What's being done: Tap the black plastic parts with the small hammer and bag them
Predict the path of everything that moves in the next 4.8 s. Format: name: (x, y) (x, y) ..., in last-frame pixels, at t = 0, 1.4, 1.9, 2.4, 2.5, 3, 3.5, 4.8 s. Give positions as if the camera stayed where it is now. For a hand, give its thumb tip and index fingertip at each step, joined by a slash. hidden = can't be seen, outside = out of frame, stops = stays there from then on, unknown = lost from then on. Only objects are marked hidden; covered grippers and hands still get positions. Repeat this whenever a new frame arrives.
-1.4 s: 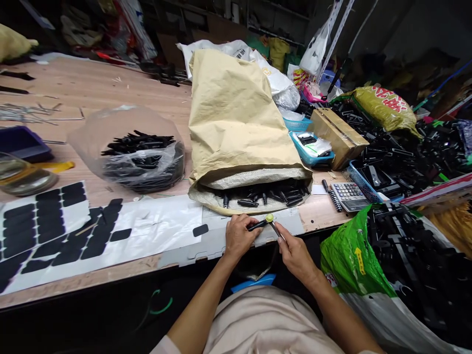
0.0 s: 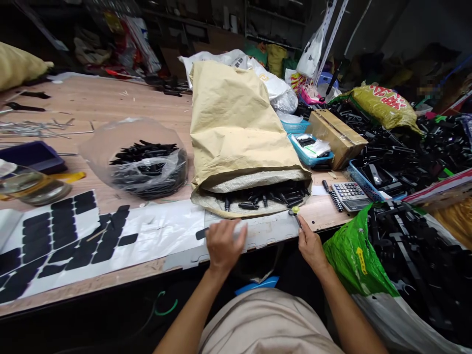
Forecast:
small hammer with yellow-green head: (296, 217) (297, 217) (272, 228) (270, 227) (273, 225) (293, 218) stops
left hand: (244, 226)/(241, 222) (258, 228)/(257, 223) (259, 230)/(256, 225) (260, 229)/(255, 228) (260, 229)/(256, 228) (259, 226)/(255, 226) (265, 267)/(268, 257) (272, 219)/(265, 228)
right hand: (300, 230)/(297, 216) (300, 231)/(297, 216) (278, 241)/(271, 224) (277, 239)/(270, 222) (278, 239)/(272, 221) (298, 231)/(294, 216) stops

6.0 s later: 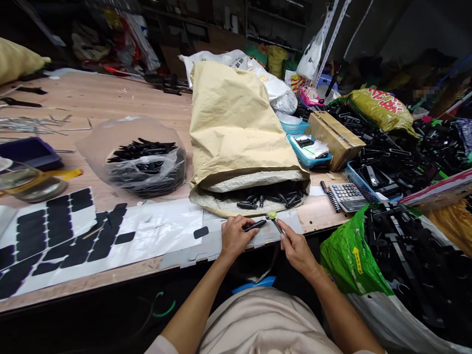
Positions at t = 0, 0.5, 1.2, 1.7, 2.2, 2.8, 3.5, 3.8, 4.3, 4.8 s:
small hammer with yellow-green head: (277, 223) (268, 225) (276, 223) (290, 223) (290, 223) (272, 223) (273, 223) (270, 226) (292, 223) (292, 222)
black plastic part: (254, 225) (255, 224) (255, 225) (257, 225) (256, 223) (256, 224) (256, 224) (255, 225) (259, 257) hidden
left hand: (257, 228)/(255, 224) (257, 228)/(255, 225) (257, 228)/(256, 225) (255, 225)/(256, 224) (254, 220)/(255, 219) (257, 226)/(257, 221) (257, 226)/(256, 222) (256, 226)/(257, 222) (260, 259)/(263, 253) (259, 278)/(264, 270)
right hand: (283, 235)/(277, 220) (275, 237)/(269, 221) (282, 235)/(276, 219) (294, 235)/(290, 222) (294, 235)/(290, 221) (277, 236)/(271, 219) (279, 236)/(273, 220) (276, 238)/(270, 223) (296, 234)/(292, 219) (295, 235)/(292, 220)

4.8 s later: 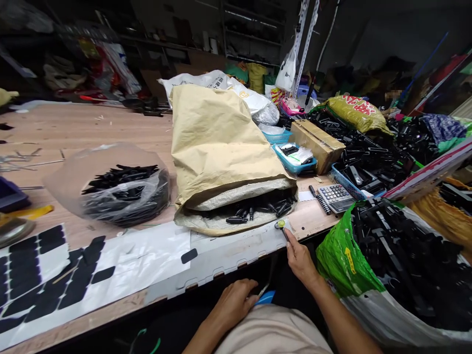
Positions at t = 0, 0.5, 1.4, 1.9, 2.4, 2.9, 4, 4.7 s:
small hammer with yellow-green head: (285, 231) (283, 230) (283, 233) (255, 246) (268, 236) (275, 232) (294, 227) (294, 226)
left hand: (256, 296)/(262, 286) (282, 213)/(279, 208) (249, 243)/(249, 237) (247, 244)/(250, 240) (253, 242)/(253, 236) (252, 243)/(253, 238) (272, 210)/(268, 219) (273, 206)/(265, 209)
right hand: (289, 244)/(285, 228) (288, 244)/(283, 229) (287, 244)/(282, 230) (263, 258)/(254, 241) (275, 249)/(269, 232) (281, 246)/(275, 230) (298, 239)/(294, 223) (298, 239)/(295, 223)

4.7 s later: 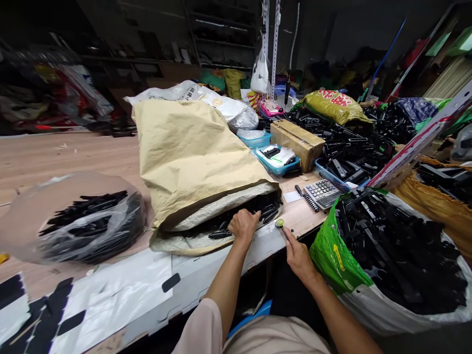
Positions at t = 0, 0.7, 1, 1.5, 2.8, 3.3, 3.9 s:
small hammer with yellow-green head: (283, 230) (284, 231) (284, 231) (246, 256) (241, 260) (252, 246) (290, 223)
black plastic part: hidden (238, 248) (233, 256) (233, 258) (232, 258) (235, 256) (240, 283)
left hand: (259, 212)/(252, 217) (236, 255)/(235, 251) (235, 259)/(234, 253) (235, 260)/(235, 254) (236, 259)/(235, 256) (236, 259)/(235, 256) (240, 284)/(240, 278)
right hand: (288, 243)/(284, 227) (289, 243)/(284, 227) (288, 243)/(285, 229) (256, 268)/(247, 251) (253, 273)/(242, 255) (261, 259)/(254, 243) (293, 233)/(290, 220)

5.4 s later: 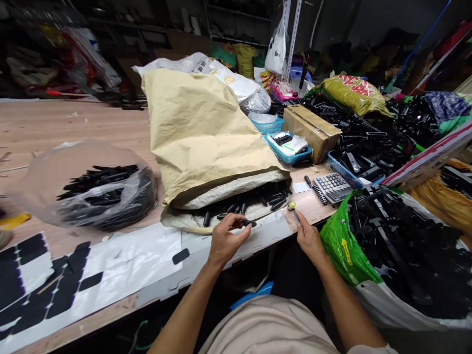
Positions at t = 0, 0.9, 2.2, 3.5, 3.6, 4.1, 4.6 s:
small hammer with yellow-green head: (295, 213) (249, 237) (296, 215) (294, 217) (294, 217) (294, 218) (250, 240)
black plastic part: (246, 223) (236, 237) (241, 240) hidden hidden hidden hidden
left hand: (249, 223)/(246, 222) (241, 236)/(240, 233) (239, 247)/(243, 242) (266, 204)/(263, 206) (264, 209)/(261, 210) (247, 238)/(244, 232) (245, 238)/(244, 235)
right hand: (299, 224)/(296, 210) (257, 250)/(248, 232) (300, 226)/(297, 213) (298, 229)/(295, 213) (298, 229)/(294, 214) (297, 230)/(294, 215) (260, 252)/(251, 236)

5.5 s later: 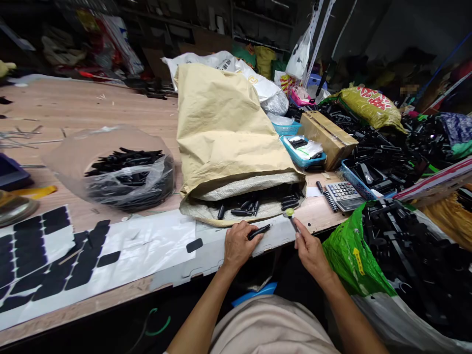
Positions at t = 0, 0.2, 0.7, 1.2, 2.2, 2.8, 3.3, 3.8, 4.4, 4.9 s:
small hammer with yellow-green head: (293, 221) (307, 222) (305, 221) (304, 223) (301, 221) (267, 235) (277, 227) (305, 219) stops
black plastic part: hidden hidden hidden hidden (263, 226) (262, 226) (262, 228) (264, 228) (264, 275) hidden
left hand: (260, 234)/(258, 230) (260, 231)/(258, 230) (256, 273)/(256, 268) (287, 211)/(288, 209) (263, 230)/(263, 224) (258, 231)/(255, 211) (262, 230)/(264, 226) (262, 230)/(264, 225) (255, 280)/(263, 273) (286, 222)/(290, 216)
right hand: (298, 235)/(294, 220) (310, 234)/(308, 220) (307, 234)/(306, 219) (306, 234)/(305, 219) (304, 234)/(301, 220) (277, 247)/(269, 231) (284, 243)/(277, 225) (308, 231)/(306, 217) stops

